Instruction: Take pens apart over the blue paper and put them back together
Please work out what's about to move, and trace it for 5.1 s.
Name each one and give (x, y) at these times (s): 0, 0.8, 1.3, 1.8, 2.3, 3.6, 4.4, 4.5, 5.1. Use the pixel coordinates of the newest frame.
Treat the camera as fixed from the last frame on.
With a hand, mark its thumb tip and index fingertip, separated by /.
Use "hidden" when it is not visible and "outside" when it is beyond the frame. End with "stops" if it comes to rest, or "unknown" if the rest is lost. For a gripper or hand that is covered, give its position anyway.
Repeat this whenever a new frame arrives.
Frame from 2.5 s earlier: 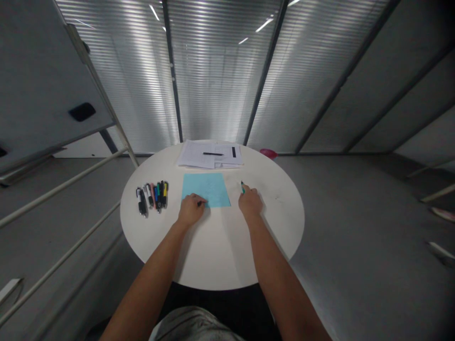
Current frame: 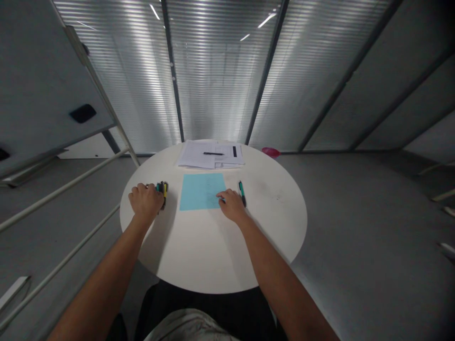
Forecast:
green pen with black grip: (159, 189) (159, 189) (159, 189) (199, 178) (212, 195) (209, 190) stops
left hand: (156, 192)/(152, 188) (162, 195)/(153, 189) (159, 192)/(156, 198) (194, 182)/(193, 188) (206, 194)/(204, 197) (197, 190)/(195, 191) stops
right hand: (221, 199)/(217, 197) (221, 199)/(217, 197) (221, 200)/(217, 197) (224, 189)/(223, 183) (223, 188)/(222, 190) (225, 187)/(225, 186) stops

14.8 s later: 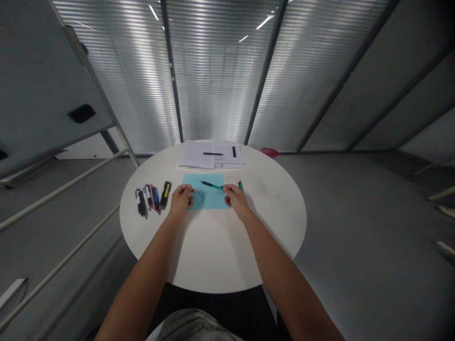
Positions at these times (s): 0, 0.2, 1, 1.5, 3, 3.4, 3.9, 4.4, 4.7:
green pen with black grip: (213, 186) (213, 186) (212, 188) (212, 190) hidden (227, 190) (228, 191) (230, 189) (230, 187)
left hand: (193, 187)/(190, 188) (194, 189)/(193, 190) (196, 200)/(199, 195) (200, 192)/(199, 191) (188, 185)/(186, 187) stops

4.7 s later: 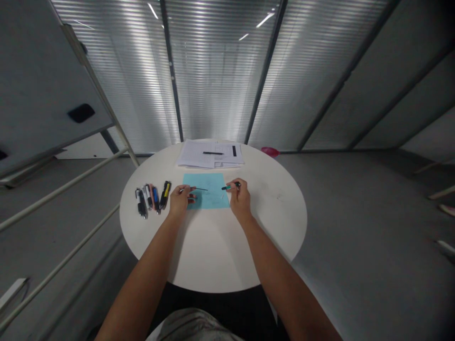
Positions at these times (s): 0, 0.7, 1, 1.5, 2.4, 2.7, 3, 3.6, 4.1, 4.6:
green pen with black grip: (230, 187) (222, 188) (215, 190) stops
thin pen refill: (198, 189) (198, 188) (198, 188) (198, 189) (212, 188) (221, 187) (217, 190) (214, 190) (222, 188) (222, 188)
left hand: (191, 186)/(189, 188) (191, 186)/(189, 188) (191, 186)/(189, 187) (192, 186)/(190, 188) (195, 189)/(195, 189) (196, 193)/(199, 190) (196, 196)/(198, 192) (197, 196)/(199, 192) (185, 188)/(186, 185) (183, 189)/(183, 185)
right hand: (233, 185)/(232, 182) (222, 191)/(217, 185) (221, 197)/(216, 195) (223, 200)/(220, 199) (219, 195)/(218, 196) (224, 193)/(223, 190) (223, 193)/(221, 191) (218, 199)/(214, 197) (229, 188)/(228, 185) (233, 187)/(231, 186)

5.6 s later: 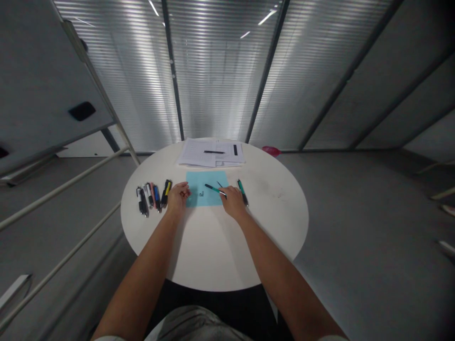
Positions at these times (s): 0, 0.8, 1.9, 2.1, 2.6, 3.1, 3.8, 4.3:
green pen with black grip: (216, 189) (225, 187) (220, 194) (218, 197) (219, 196) (217, 197) (211, 192) (213, 190)
left hand: (187, 187)/(186, 184) (190, 189)/(191, 185) (191, 189)/(191, 186) (191, 190)/(192, 186) (191, 190)/(192, 186) (192, 190)/(192, 186) (210, 199)/(210, 196) (208, 195)/(208, 197)
right hand: (221, 194)/(218, 190) (234, 179)/(232, 182) (222, 196)/(218, 191) (221, 200)/(218, 198) (222, 199)/(222, 197) (220, 199)/(218, 193) (210, 195)/(210, 194) (211, 193)/(209, 197)

